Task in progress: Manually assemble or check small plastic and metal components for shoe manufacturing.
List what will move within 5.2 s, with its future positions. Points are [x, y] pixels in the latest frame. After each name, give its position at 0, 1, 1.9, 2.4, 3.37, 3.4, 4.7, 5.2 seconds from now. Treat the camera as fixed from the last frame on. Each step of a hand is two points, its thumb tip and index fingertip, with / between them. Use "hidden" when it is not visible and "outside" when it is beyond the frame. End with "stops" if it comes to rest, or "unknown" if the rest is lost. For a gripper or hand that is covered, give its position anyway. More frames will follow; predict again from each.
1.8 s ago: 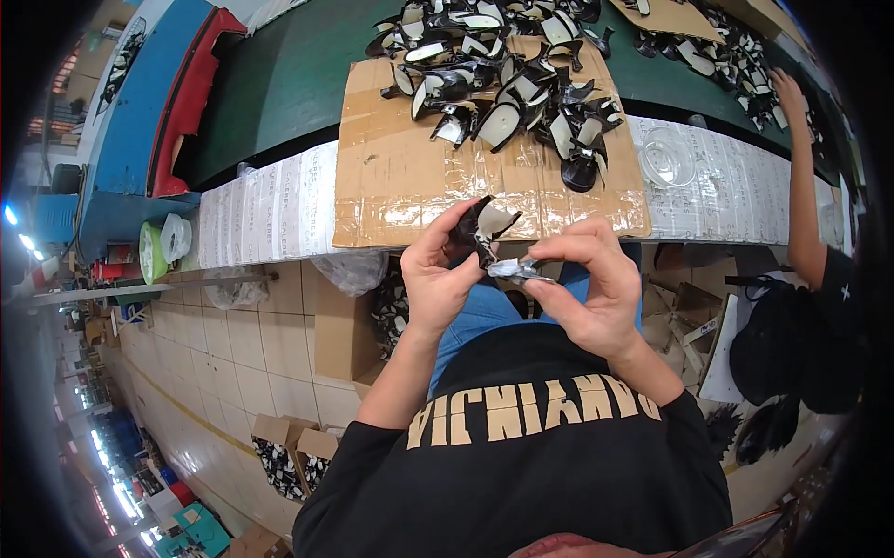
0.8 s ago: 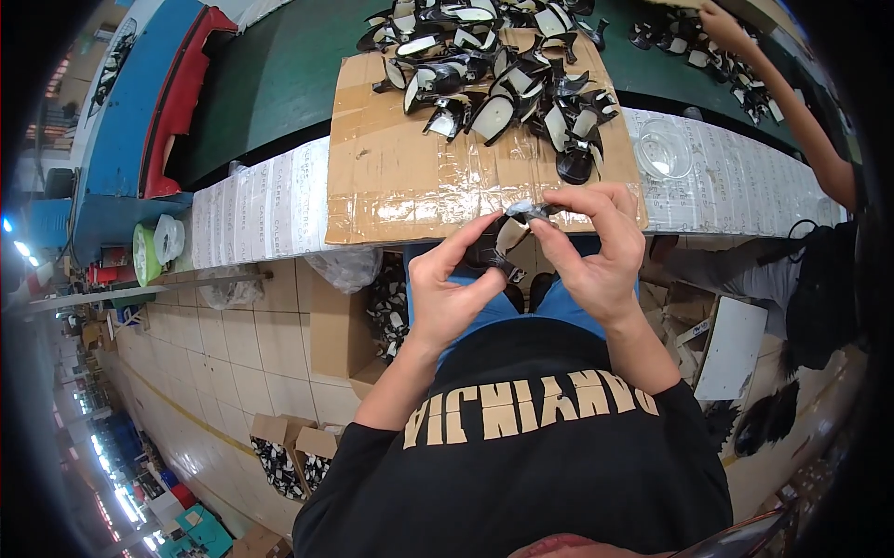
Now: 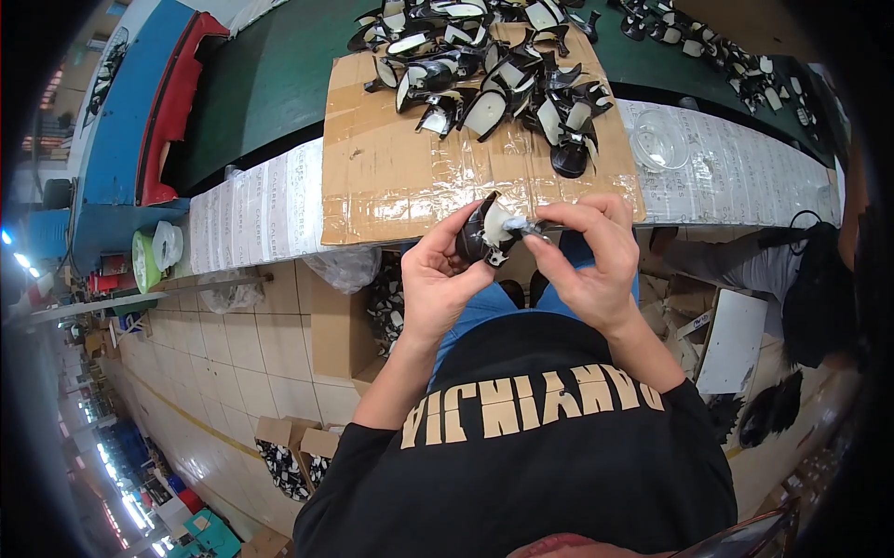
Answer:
metal clip with white swab: [525, 226] [653, 183] [747, 159] [721, 152] [721, 158] stops
black shoe heel with white inside: [487, 233] [353, 294] hidden hidden hidden hidden hidden hidden
left hand: [492, 262]/[478, 203] [347, 312]/[335, 284] outside unknown
right hand: [536, 244]/[546, 215] [656, 197]/[672, 178] [756, 170]/[758, 167] [726, 159]/[731, 159] [727, 163]/[732, 162] [727, 163]/[732, 162] stops

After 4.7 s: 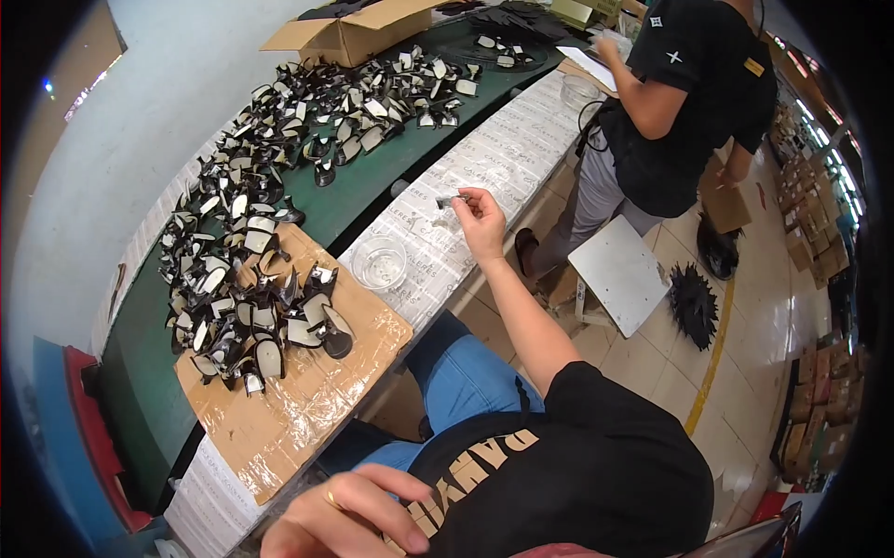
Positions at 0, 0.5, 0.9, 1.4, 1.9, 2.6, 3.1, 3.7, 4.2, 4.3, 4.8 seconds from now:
left hand: outside [165, 310]/[151, 304] [189, 287]/[172, 286] [168, 282]/[156, 285] [182, 301]/[178, 298] [199, 341]/[185, 330] [238, 408]/[204, 391] [276, 435]/[239, 430] [315, 327]/[291, 295] [309, 326]/[285, 296] [277, 346]/[258, 321]
right hand: [454, 201]/[458, 194] [465, 196]/[467, 183] [459, 205]/[462, 193] [455, 208]/[461, 195] [452, 206]/[457, 193] [448, 198]/[456, 187] [456, 194]/[464, 185] [449, 199]/[450, 197] [441, 202]/[450, 195] stops

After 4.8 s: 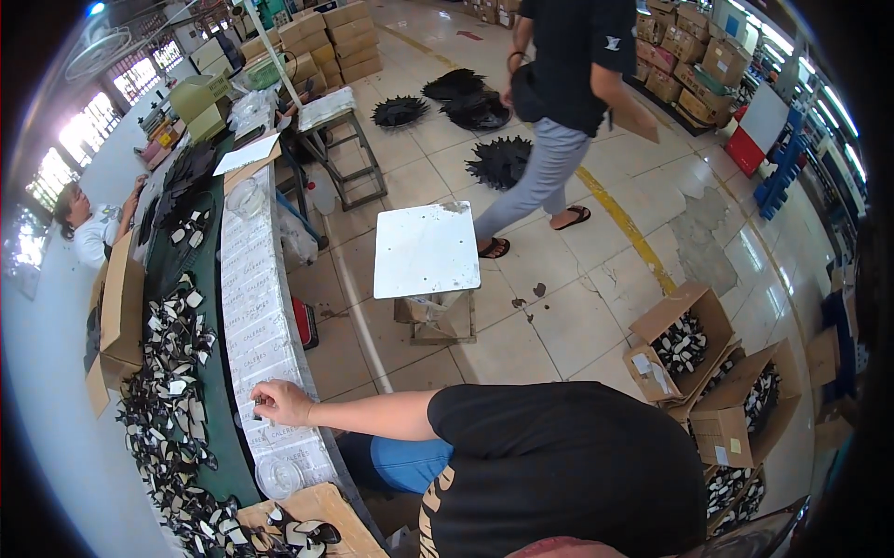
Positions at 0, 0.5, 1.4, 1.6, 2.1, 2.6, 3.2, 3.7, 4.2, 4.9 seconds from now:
metal clip with white swab: [260, 407] [258, 408] [260, 394] [256, 477] [267, 466] [263, 451] [262, 448] [257, 437] [263, 455] [262, 458]
right hand: [258, 410]/[257, 397] [257, 411]/[255, 398] [262, 388]/[253, 382] [249, 469]/[239, 463] [270, 470]/[262, 463] [263, 454]/[258, 445] [260, 449]/[254, 441] [255, 438]/[250, 430] [266, 458]/[257, 452] [266, 460]/[258, 456]

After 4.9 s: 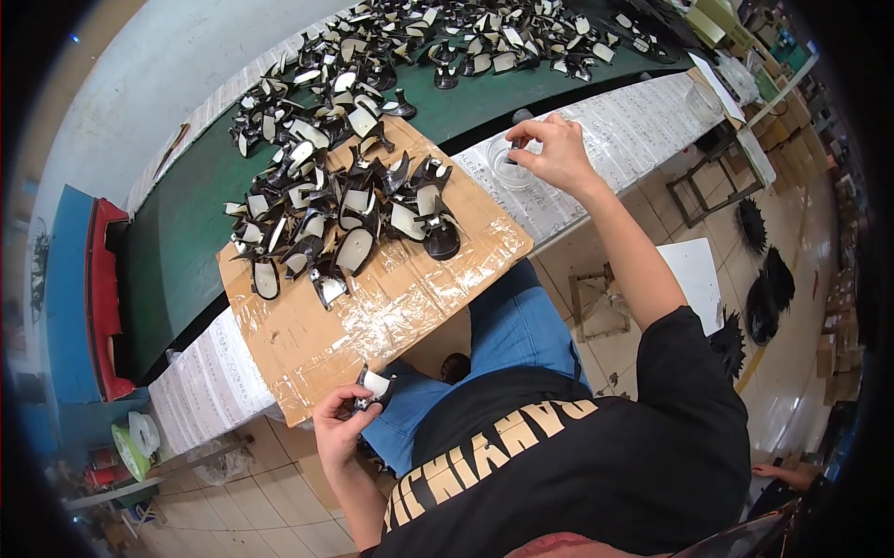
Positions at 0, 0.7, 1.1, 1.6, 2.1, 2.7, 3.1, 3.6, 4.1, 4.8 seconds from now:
metal clip with white swab: [515, 149] [548, 117] [622, 148] [732, 297] [736, 345] [728, 338] [708, 287] [657, 212] [458, 309] [350, 388]
black shoe heel with white inside: [372, 388] [394, 328] [474, 349] [469, 308] [460, 279] [467, 287] [488, 322] [470, 345] [406, 326] [348, 382]
left hand: [379, 409]/[366, 395] [392, 335]/[398, 321] [452, 351]/[470, 344] [486, 329]/[504, 312] [459, 285]/[479, 270] [449, 293]/[464, 281] [465, 324]/[485, 305] [448, 367]/[466, 321] [427, 355]/[388, 301] [368, 396]/[331, 360]
right hand: [516, 155]/[515, 144] [564, 117]/[555, 119] [638, 154]/[627, 155] [738, 307]/[730, 304] [738, 356]/[732, 353] [730, 349]/[726, 345] [714, 300]/[708, 296] [676, 223]/[662, 222] [486, 304]/[471, 267] [375, 393]/[360, 377]

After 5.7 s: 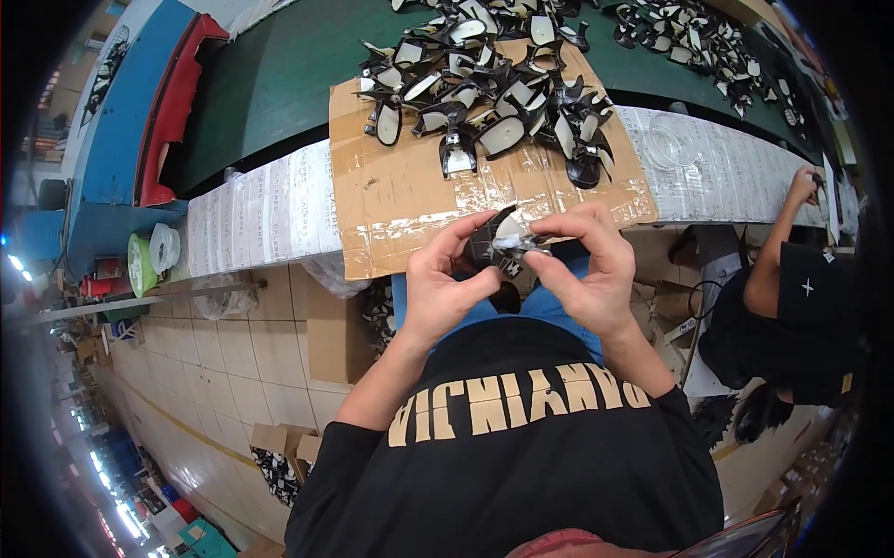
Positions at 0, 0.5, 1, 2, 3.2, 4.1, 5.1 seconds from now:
metal clip with white swab: [520, 244] [523, 222] [553, 213] [555, 211] [594, 214] [516, 212] [498, 249]
black shoe heel with white inside: [458, 153] [458, 153] [458, 153] [458, 153] [458, 153] [451, 198] [463, 235]
left hand: [496, 270]/[492, 214] [497, 275]/[491, 220] [490, 275]/[478, 216] [483, 271]/[472, 215] [448, 168]/[435, 147] [450, 223]/[443, 204] [474, 256]/[450, 202]
right hand: [536, 256]/[543, 227] [536, 239]/[545, 212] [565, 225]/[580, 201] [563, 223]/[575, 201] [603, 223]/[616, 199] [528, 224]/[538, 197] [512, 266]/[518, 237]

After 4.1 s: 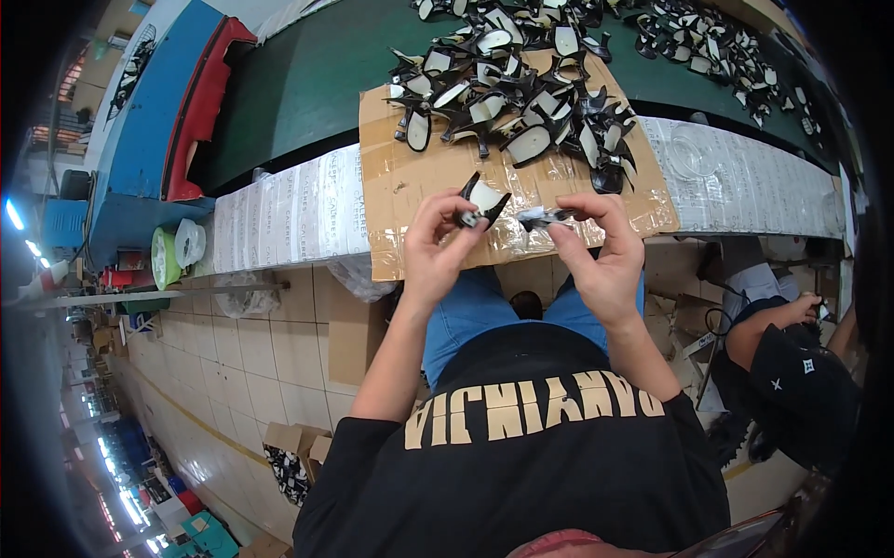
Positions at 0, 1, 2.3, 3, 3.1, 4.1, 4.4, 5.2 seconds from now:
metal clip with white swab: [542, 218] [524, 253] [540, 216] [523, 240] [527, 236] [618, 173] [708, 146] [686, 142]
black shoe heel with white inside: [479, 204] [489, 240] [493, 253] [487, 251] [488, 252] hidden hidden hidden
black shoe heel with white inside: [416, 130] [416, 130] [416, 130] [416, 130] [416, 130] [409, 125] [399, 136] [420, 185]
left hand: [477, 228]/[471, 209] [500, 260]/[478, 207] [494, 280]/[486, 224] [493, 280]/[481, 224] [493, 281]/[480, 224] [406, 154]/[419, 134] [387, 146]/[391, 133] [387, 194]/[400, 182]
right hand: [554, 230]/[563, 204] [537, 271]/[544, 242] [549, 233]/[562, 210] [532, 257]/[539, 234] [536, 252]/[544, 229] [629, 190]/[642, 168] [708, 147]/[714, 135] [688, 141]/[695, 133]

